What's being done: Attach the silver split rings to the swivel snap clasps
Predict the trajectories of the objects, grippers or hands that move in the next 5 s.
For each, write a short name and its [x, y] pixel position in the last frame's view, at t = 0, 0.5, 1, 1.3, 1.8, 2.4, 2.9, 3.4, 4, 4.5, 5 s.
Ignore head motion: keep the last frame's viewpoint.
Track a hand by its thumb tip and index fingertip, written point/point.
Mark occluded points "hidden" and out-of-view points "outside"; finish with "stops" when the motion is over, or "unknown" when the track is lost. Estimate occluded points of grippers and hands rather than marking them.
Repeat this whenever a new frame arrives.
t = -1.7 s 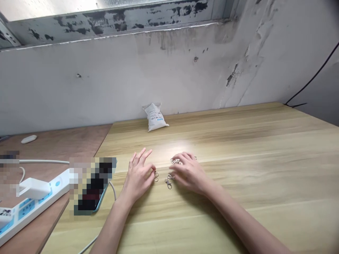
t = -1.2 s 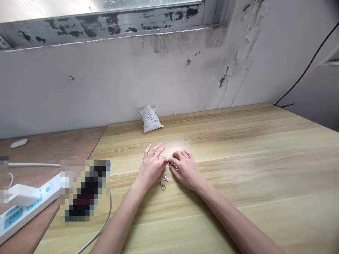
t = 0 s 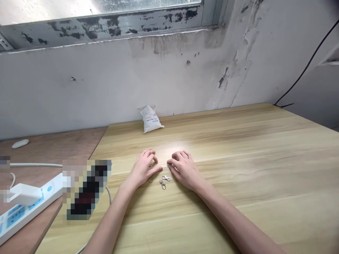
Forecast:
silver swivel snap clasp: [152, 165] [142, 167] [145, 165] [147, 167] [161, 170] [163, 171] [161, 171] stops
silver split ring: hidden hidden [142, 165] [145, 167] [159, 170] [162, 170] [160, 171] stops
left hand: [161, 167]/[157, 165] [141, 167]/[141, 167] [141, 166]/[141, 170] [146, 168]/[146, 171] [160, 171]/[160, 177] [160, 173]/[163, 173] [157, 171]/[160, 172] [159, 169]/[160, 173] [159, 170]/[160, 174] [157, 172]/[157, 176] [157, 170]/[158, 173]
right hand: [170, 165]/[168, 165] [171, 165]/[169, 165] [171, 166]/[168, 165] [170, 166]/[167, 163] [163, 173]/[159, 174] [164, 170]/[161, 172] [164, 173]/[161, 174] [164, 171]/[163, 173] [165, 171]/[161, 173] [164, 172]/[160, 175] [165, 171]/[164, 175]

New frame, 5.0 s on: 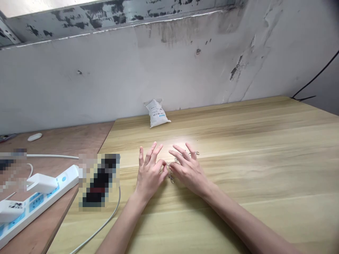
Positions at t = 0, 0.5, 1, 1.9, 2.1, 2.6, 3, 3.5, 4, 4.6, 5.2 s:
right hand: [173, 165]/[173, 168] [171, 166]/[170, 159] [173, 165]/[173, 169] [171, 163]/[173, 164] [173, 162]/[174, 164] [173, 162]/[174, 163] [172, 163]/[172, 164] [171, 163]/[171, 161] [172, 163]/[172, 164] [173, 162]/[173, 165] [172, 163]/[174, 167]

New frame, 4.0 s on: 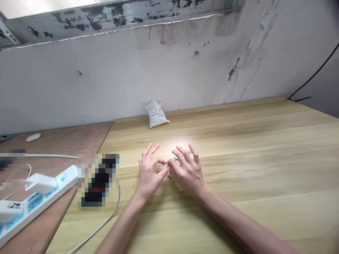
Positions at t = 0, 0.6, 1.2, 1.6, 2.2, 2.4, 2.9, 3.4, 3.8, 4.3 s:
silver swivel snap clasp: [168, 163] [167, 161] [167, 163] [163, 159] [169, 163] [168, 161] [167, 161] [167, 159] [172, 162] [175, 170]
silver split ring: [167, 164] [163, 162] [165, 164] [160, 160] [166, 163] [165, 162] [163, 161] [161, 159] [156, 159] [158, 169]
left hand: [166, 163]/[167, 166] [161, 162]/[162, 165] [164, 163]/[164, 166] [158, 160]/[159, 163] [164, 163]/[165, 165] [163, 163]/[164, 166] [160, 161]/[161, 163] [159, 161]/[160, 161] [153, 162]/[155, 163] [153, 170]/[155, 171]
right hand: [171, 162]/[171, 163] [172, 161]/[172, 164] [171, 162]/[173, 166] [172, 163]/[175, 168] [171, 161]/[171, 163] [172, 161]/[173, 165] [172, 162]/[171, 164] [173, 162]/[172, 164] [177, 161]/[177, 163] [180, 159]/[179, 158]

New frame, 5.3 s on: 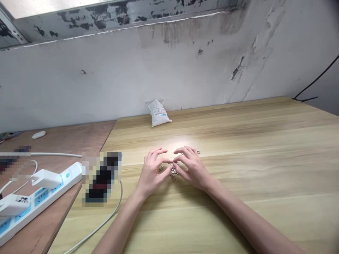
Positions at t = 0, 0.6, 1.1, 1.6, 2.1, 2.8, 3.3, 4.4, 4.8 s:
left hand: [170, 166]/[172, 164] [168, 164]/[171, 163] [169, 169]/[169, 170] [171, 170]/[170, 171] [168, 166]/[170, 167] [168, 168]/[168, 171] [163, 164]/[164, 167] [167, 166]/[168, 169] [168, 165]/[169, 168]
right hand: [175, 163]/[174, 163] [174, 164]/[172, 165] [176, 168]/[175, 169] [174, 170]/[172, 172] [174, 166]/[168, 166] [171, 170]/[172, 170] [170, 171]/[170, 171] [173, 167]/[171, 167] [172, 172]/[169, 172]

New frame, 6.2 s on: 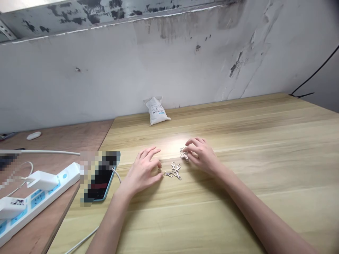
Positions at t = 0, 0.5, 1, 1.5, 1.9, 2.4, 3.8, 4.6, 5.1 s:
silver snap clasp with ring: [183, 150] [182, 149] [181, 153] [178, 154] [171, 160] [170, 161] [172, 166] [171, 162] [169, 166]
left hand: [160, 171]/[159, 169] [171, 169]/[171, 170] [169, 167]/[170, 169] [168, 164]/[170, 163] [167, 161]/[170, 160] [166, 161]/[169, 163] [168, 168]/[170, 169] [169, 163]/[171, 163] [168, 164]/[170, 167]
right hand: [187, 151]/[183, 153] [186, 150]/[183, 149] [183, 152]/[183, 153] [179, 153]/[179, 156] [173, 160]/[172, 164] [173, 161]/[172, 164] [174, 167]/[175, 169] [174, 161]/[172, 163] [172, 163]/[169, 167]

